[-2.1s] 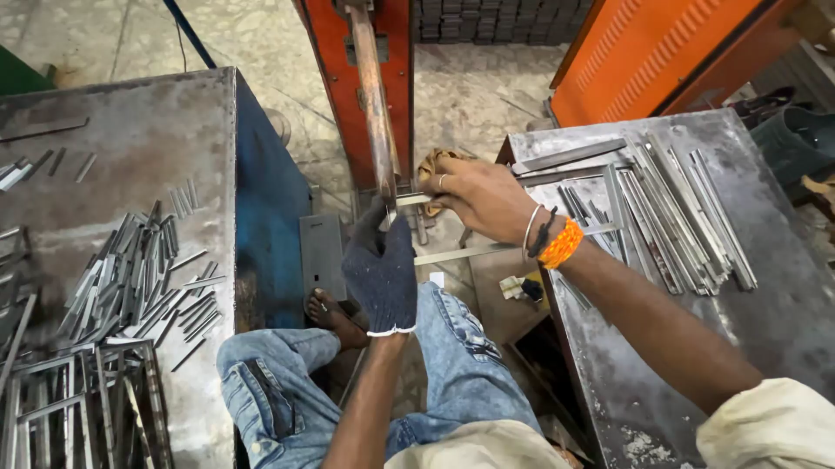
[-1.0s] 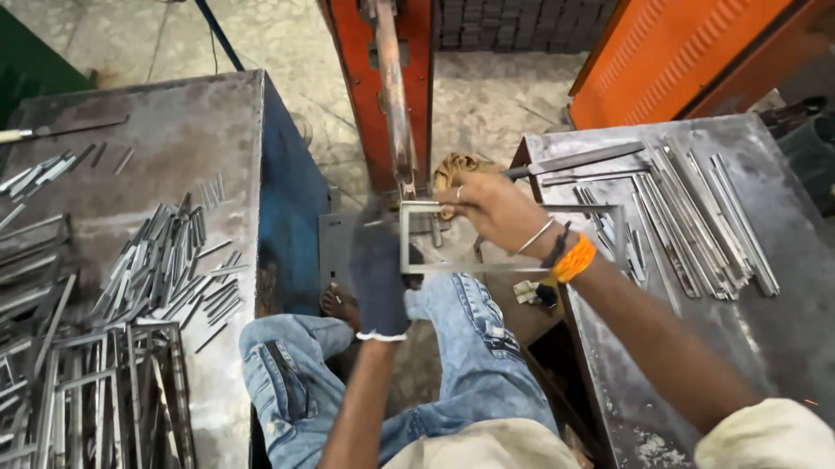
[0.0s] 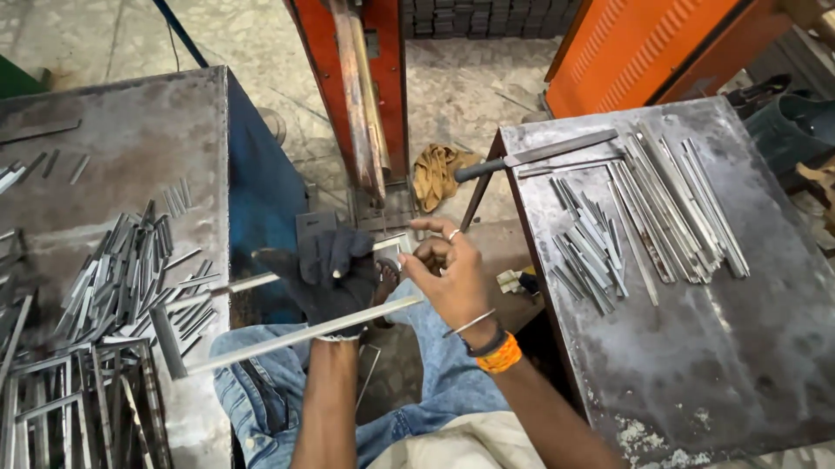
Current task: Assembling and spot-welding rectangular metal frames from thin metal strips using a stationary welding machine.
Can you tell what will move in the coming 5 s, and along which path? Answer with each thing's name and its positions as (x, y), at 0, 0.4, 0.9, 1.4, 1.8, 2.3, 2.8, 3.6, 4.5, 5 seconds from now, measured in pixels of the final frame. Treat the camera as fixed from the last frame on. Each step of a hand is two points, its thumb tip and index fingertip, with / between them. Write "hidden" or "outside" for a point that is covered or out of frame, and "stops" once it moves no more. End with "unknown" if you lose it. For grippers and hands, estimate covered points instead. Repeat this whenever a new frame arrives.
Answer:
rectangular metal frame: (290, 306) (269, 272) (247, 254) (260, 254) (259, 250) (165, 345) outside hidden hidden hidden
left hand: (266, 251)/(313, 275) (245, 212)/(290, 249) (251, 182)/(290, 226) (249, 185)/(289, 231) (242, 198)/(287, 241) (177, 350)/(155, 373) (112, 407)/(107, 406) (456, 290)/(452, 276) (530, 298)/(528, 283) (497, 269)/(500, 265)
right hand: (402, 260)/(410, 227) (382, 227)/(383, 201) (377, 227)/(381, 192) (377, 225)/(381, 192) (374, 219)/(377, 187) (387, 309)/(401, 309) (378, 326)/(389, 324) (605, 237)/(611, 239) (606, 246)/(610, 248) (513, 287)/(516, 289)

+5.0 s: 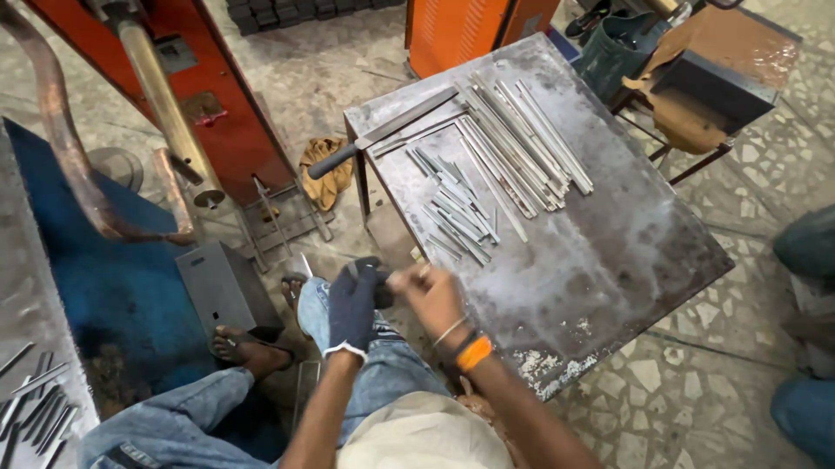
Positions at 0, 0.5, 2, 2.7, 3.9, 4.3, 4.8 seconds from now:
rectangular metal frame: hidden hidden (281, 207) (285, 200) (224, 315) (243, 299) (227, 301)
short metal strip: (388, 278) hidden (170, 248) (172, 240) hidden hidden hidden
left hand: (370, 268)/(377, 261) (285, 311)/(292, 304) (179, 259)/(140, 235) (176, 251)/(165, 230) (280, 308)/(281, 293) (315, 287)/(322, 275) (288, 277)/(294, 269)
right hand: (396, 279)/(400, 279) (520, 201)/(523, 203) (245, 229)/(211, 205) (252, 222)/(222, 203) (301, 300)/(300, 295) (348, 286)/(346, 279) (429, 207)/(434, 204)

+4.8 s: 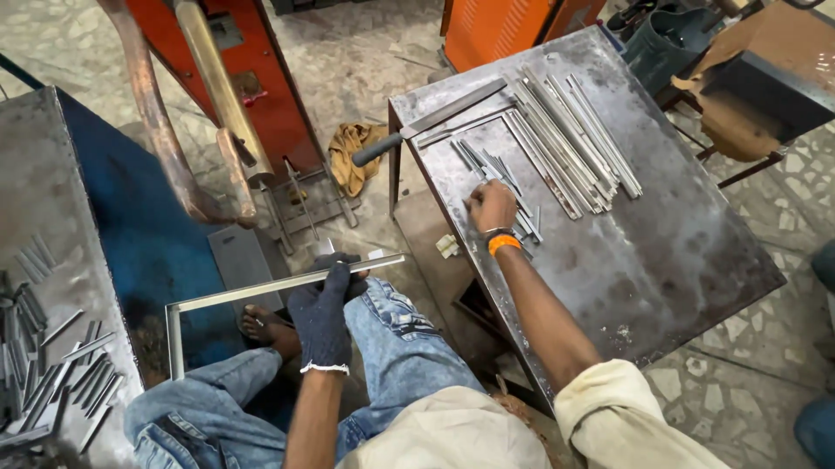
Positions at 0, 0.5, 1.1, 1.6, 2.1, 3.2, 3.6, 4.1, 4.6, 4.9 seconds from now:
rectangular metal frame: (280, 287) (268, 279) (185, 289) (117, 301) (84, 305) (267, 315) (339, 323) (343, 326) (337, 335) (295, 351)
short metal strip: hidden (532, 183) (346, 243) (286, 242) (252, 243) hidden hidden hidden hidden hidden
left hand: (339, 267)/(344, 259) (326, 258)/(331, 248) (244, 257)/(250, 251) (186, 261)/(191, 253) (148, 261)/(152, 252) (267, 296)/(252, 288) (348, 297)/(351, 293) (344, 298)/(348, 294) (336, 301)/(341, 298) (289, 319)/(297, 319)
right hand: (468, 203)/(474, 200) (537, 176)/(542, 174) (351, 267)/(347, 223) (292, 263)/(279, 221) (252, 260)/(244, 221) (363, 261)/(363, 215) (486, 204)/(488, 202) (539, 196)/(547, 194) (544, 198)/(555, 200) (552, 186)/(550, 193)

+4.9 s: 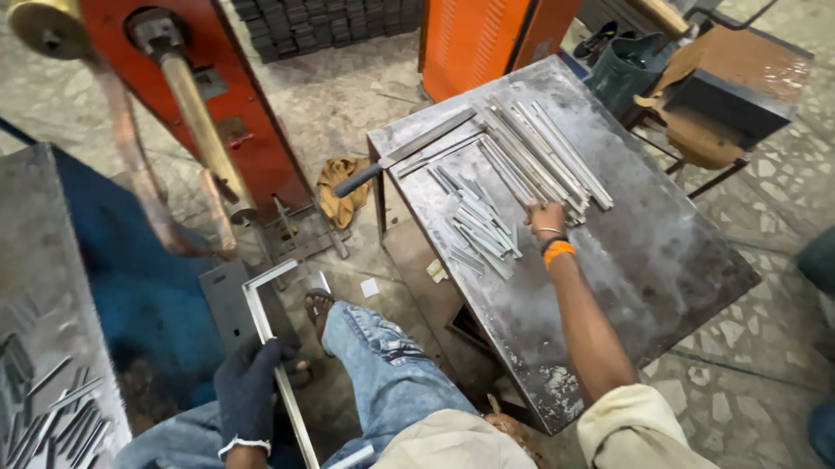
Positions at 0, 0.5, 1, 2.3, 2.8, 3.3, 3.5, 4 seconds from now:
rectangular metal frame: (283, 378) (188, 416) (241, 415) (265, 392) (273, 365) (356, 230) stops
long metal strip: (511, 176) (453, 226) (311, 358) (300, 370) hidden hidden hidden hidden
left hand: (276, 346)/(284, 346) (163, 383)/(146, 355) (206, 375)/(179, 336) (211, 364)/(188, 337) (231, 354)/(198, 322) (223, 298)/(176, 299) (240, 275)/(223, 260) (238, 270)/(230, 258)
right hand: (529, 201)/(528, 207) (448, 212)/(455, 187) (280, 326)/(273, 282) (265, 324)/(255, 280) (271, 307)/(261, 266) (290, 234)/(275, 217) (280, 242)/(260, 231) (282, 242)/(258, 236)

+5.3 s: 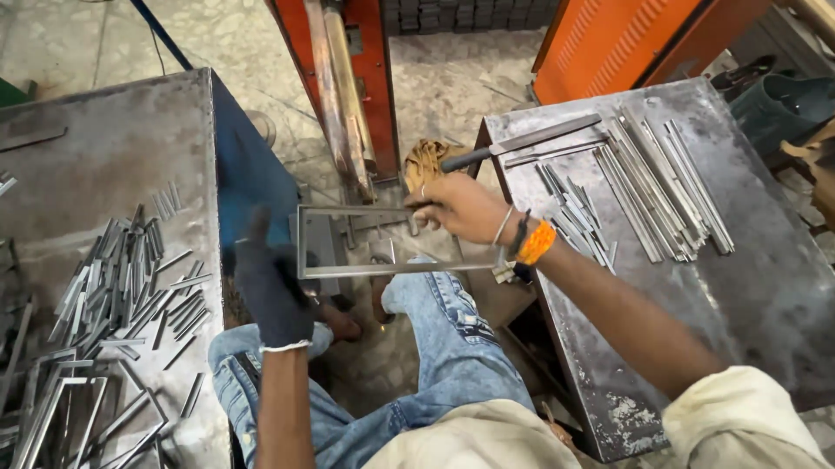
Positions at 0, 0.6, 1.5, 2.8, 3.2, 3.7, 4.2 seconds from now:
rectangular metal frame: (398, 241) (303, 300) (237, 282) (223, 252) (220, 245) (216, 246) (211, 248)
left hand: (285, 240)/(258, 209) (379, 236)/(387, 224) (233, 218)/(269, 236) (222, 187)/(269, 222) (226, 188)/(271, 224) (255, 278)/(288, 304) (233, 194)/(269, 231)
right hand: (417, 216)/(406, 204) (404, 229)/(403, 201) (351, 222)/(351, 207) (344, 203)/(346, 181) (343, 207)/(344, 191) (346, 208)/(347, 194) (344, 217)/(348, 201)

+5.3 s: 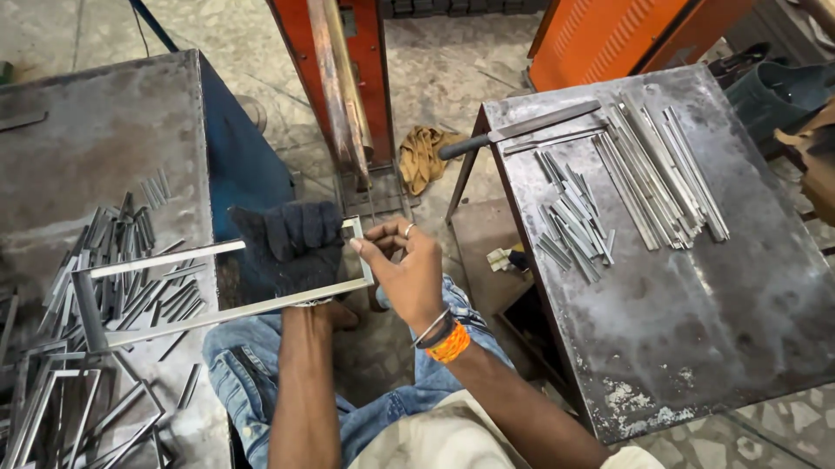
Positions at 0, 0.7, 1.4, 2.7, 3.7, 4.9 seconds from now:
rectangular metal frame: (224, 284) (55, 443) (102, 373) hidden hidden hidden
long metal strip: hidden hidden hidden (609, 169) (447, 227) (410, 238)
left hand: (241, 205)/(284, 252) (132, 384)/(107, 388) (332, 222)/(330, 212) (507, 222)/(502, 209) (448, 221)/(455, 199) (425, 239)/(426, 222)
right hand: (358, 241)/(369, 239) (380, 276)/(385, 275) (536, 233)/(539, 234) (624, 205)/(628, 206) (530, 208)/(538, 204) (472, 211)/(483, 224)

